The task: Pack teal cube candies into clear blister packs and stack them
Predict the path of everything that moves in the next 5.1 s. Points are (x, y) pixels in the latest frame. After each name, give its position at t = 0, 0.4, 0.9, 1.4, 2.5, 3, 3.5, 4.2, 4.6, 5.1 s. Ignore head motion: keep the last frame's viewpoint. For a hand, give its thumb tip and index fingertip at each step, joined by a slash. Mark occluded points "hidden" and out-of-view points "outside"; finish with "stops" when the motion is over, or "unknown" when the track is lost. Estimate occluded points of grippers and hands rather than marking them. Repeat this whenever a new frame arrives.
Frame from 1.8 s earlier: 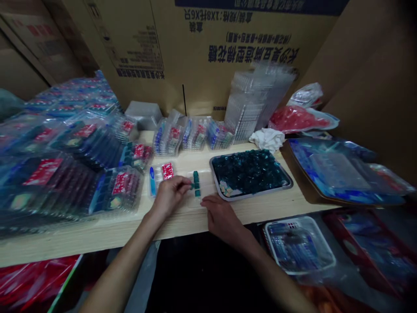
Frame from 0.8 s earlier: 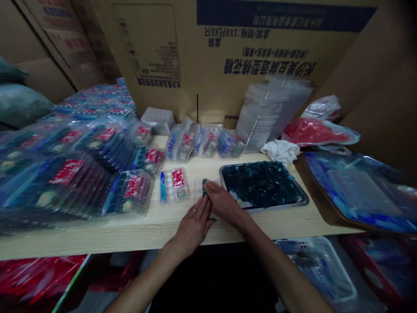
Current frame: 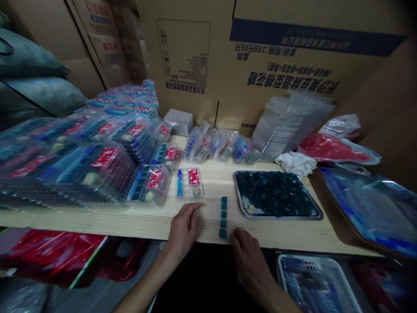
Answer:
clear blister sheet with teal cubes: (222, 217) (227, 204) (195, 187) (197, 187) (220, 168) (226, 166) (221, 171) (227, 173) stops
clear blister tray with red packet and blue fork: (190, 183) (195, 186) (198, 189) (199, 187) (205, 180) stops
small green seasoning sachet: (197, 191) (197, 191) (197, 191) (197, 191) hidden hidden (204, 179) (210, 176) (229, 181) (240, 182)
left hand: (194, 214)/(202, 207) (187, 193)/(185, 179) (182, 185)/(183, 185) (186, 189)/(187, 183) (198, 181)/(203, 180) (203, 193)/(203, 197) (201, 182)/(197, 182) (204, 178)/(209, 172) (223, 184)/(222, 177) (236, 183)/(239, 180)
right hand: (241, 256)/(228, 239) (250, 202)/(245, 201) (202, 170)/(198, 169) unknown

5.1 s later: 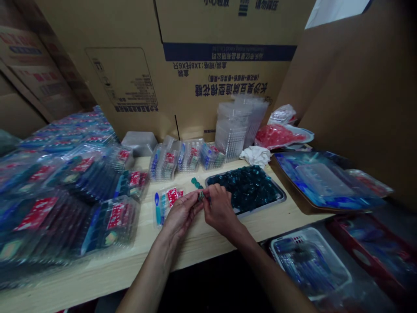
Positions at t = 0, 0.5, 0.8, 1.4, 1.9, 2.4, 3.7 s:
small green seasoning sachet: (201, 196) (198, 198) (194, 201) (185, 203) (184, 202) stops
left hand: (202, 195)/(205, 191) (199, 198)/(201, 192) (198, 202)/(196, 193) (189, 206)/(190, 195) (185, 207)/(186, 194) (188, 206)/(188, 195) (185, 202)/(185, 196)
right hand: (206, 200)/(204, 197) (204, 202)/(201, 199) (201, 203)/(198, 202) (190, 205)/(190, 204) (189, 204)/(188, 203) (191, 203)/(190, 205) (187, 209)/(185, 205)

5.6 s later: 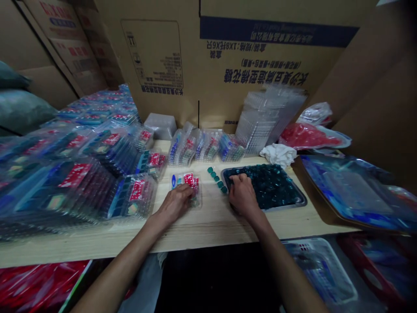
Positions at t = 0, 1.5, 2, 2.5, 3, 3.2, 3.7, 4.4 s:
clear blister sheet with teal cubes: (217, 180) (190, 177) (189, 189) (185, 191) (184, 194) (186, 194) (135, 183) (128, 186)
clear blister tray with red packet and blue fork: (188, 189) (180, 194) (187, 196) (188, 192) (188, 194) (189, 194) (140, 189) (133, 190)
left hand: (187, 198)/(194, 201) (163, 199)/(161, 189) (179, 204)/(171, 192) (174, 198)/(174, 191) (175, 199)/(175, 190) (176, 201)/(176, 191) (123, 204)/(128, 190) (142, 207)/(133, 194)
right hand: (235, 186)/(231, 179) (203, 183)/(201, 178) (203, 190)/(210, 178) (205, 200)/(202, 188) (205, 201)/(203, 194) (204, 200)/(202, 198) (159, 196)/(159, 196) (204, 179)/(200, 176)

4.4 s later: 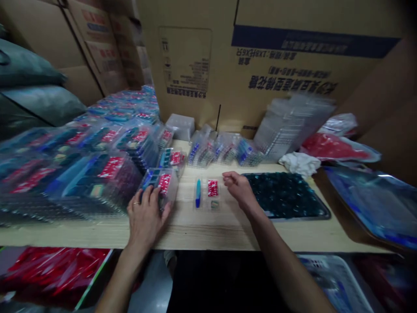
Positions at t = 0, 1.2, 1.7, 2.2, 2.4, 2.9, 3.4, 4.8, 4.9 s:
small green seasoning sachet: (214, 204) hidden hidden hidden hidden (210, 189) (202, 190) (218, 192) (218, 192)
left hand: (168, 202)/(160, 188) (214, 199)/(215, 203) (215, 200)/(217, 204) unknown
right hand: (227, 181)/(222, 177) (291, 204)/(282, 199) (274, 211)/(265, 206) (266, 211)/(263, 207) (265, 210)/(264, 208) (270, 203)/(266, 202) (215, 206)/(210, 198) (224, 194)/(223, 196) (223, 195)/(222, 198)

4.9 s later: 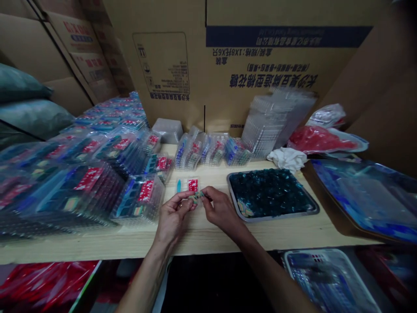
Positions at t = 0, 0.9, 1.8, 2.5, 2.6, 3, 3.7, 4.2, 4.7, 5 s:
small green seasoning sachet: (197, 197) (198, 198) (203, 203) (202, 197) (203, 198) (200, 196) (187, 188) (192, 194) (197, 199) (195, 193)
left hand: (195, 201)/(191, 192) (198, 201)/(196, 193) (201, 206)/(198, 198) (200, 198)/(199, 191) (200, 199)/(200, 191) (196, 196)/(194, 190) (189, 190)/(187, 185) (193, 200)/(197, 202) (184, 210)/(198, 205) (180, 211)/(195, 200)
right hand: (202, 199)/(201, 202) (204, 201)/(201, 203) (204, 200)/(207, 206) (204, 197)/(200, 200) (205, 197)/(200, 199) (204, 198)/(200, 192) (211, 210)/(201, 193) (208, 220)/(199, 201) (207, 221)/(199, 202) (205, 222)/(198, 202)

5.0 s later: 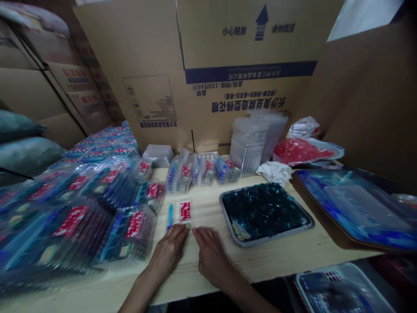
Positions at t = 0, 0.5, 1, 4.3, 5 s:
empty clear blister sheet: hidden hidden hidden (187, 242) (202, 239)
right hand: (202, 253)/(193, 230) (227, 232)/(220, 213) (346, 201)/(364, 195) (340, 197)/(355, 191) (254, 235)/(248, 231)

